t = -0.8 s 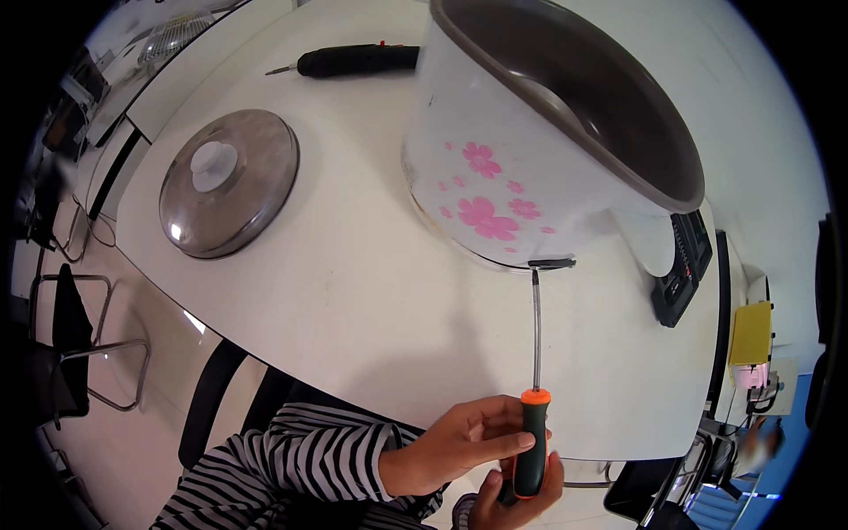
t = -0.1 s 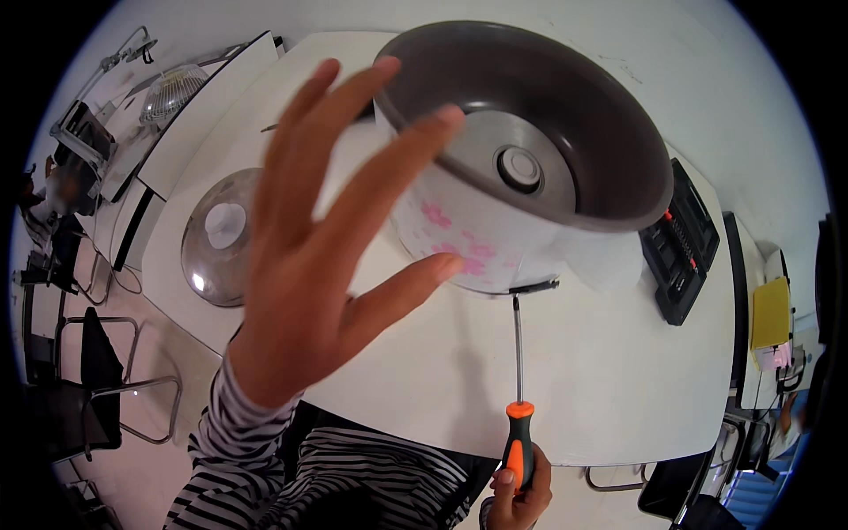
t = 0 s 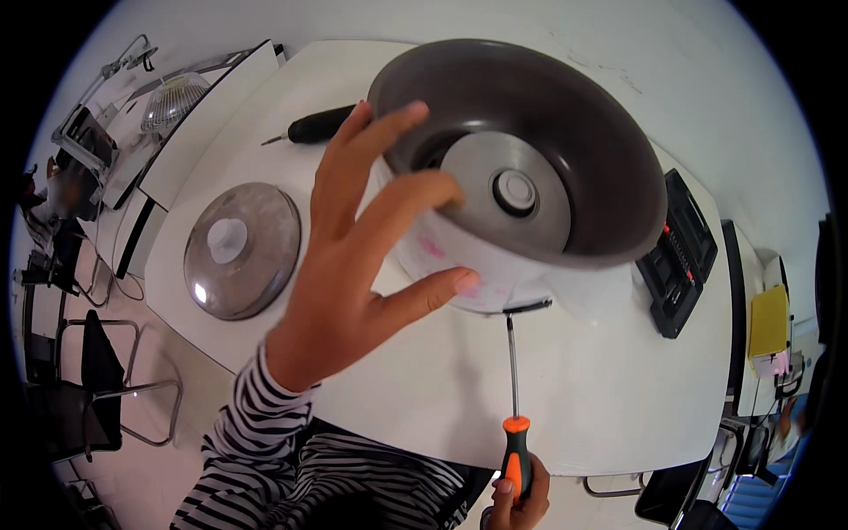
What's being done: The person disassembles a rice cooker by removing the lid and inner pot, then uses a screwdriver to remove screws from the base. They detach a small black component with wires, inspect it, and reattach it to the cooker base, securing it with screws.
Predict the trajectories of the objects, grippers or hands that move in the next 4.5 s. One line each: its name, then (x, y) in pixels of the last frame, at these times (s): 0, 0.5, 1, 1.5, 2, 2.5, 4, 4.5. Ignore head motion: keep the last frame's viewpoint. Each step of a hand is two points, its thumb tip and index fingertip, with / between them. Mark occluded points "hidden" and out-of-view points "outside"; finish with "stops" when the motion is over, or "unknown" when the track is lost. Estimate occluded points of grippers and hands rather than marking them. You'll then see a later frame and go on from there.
orange and black handled screwdriver: (515, 423) (515, 438) (515, 451) (515, 464) (527, 458) (518, 462) (528, 449) (522, 445)
left hand: (454, 273)/(445, 197) (467, 336)/(449, 358) (486, 296)/(469, 298) (444, 363)/(415, 327) (393, 447)/(352, 422) (520, 500)/(538, 486) (526, 338)/(480, 344) (536, 318)/(484, 325)
right hand: (515, 481)/(531, 454) (536, 477)/(550, 462) (537, 480)/(552, 462) (512, 497)/(547, 483) (527, 505)/(552, 480) (534, 520)/(550, 490) (549, 496)/(564, 475) (519, 504)/(555, 476)

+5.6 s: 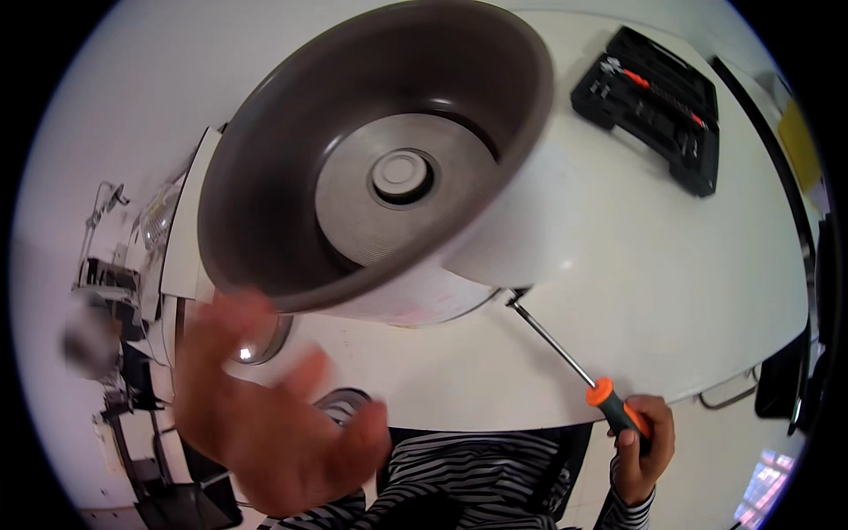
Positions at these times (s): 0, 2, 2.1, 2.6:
orange and black handled screwdriver: (599, 391) (614, 413) (613, 412) (613, 397)
left hand: (375, 401)/(309, 342) (513, 346)/(501, 320) (510, 338)/(497, 316) (486, 354)/(481, 327)
right hand: (624, 428)/(632, 408) (615, 456)/(646, 420) (618, 455)/(646, 419) (632, 437)/(652, 406)

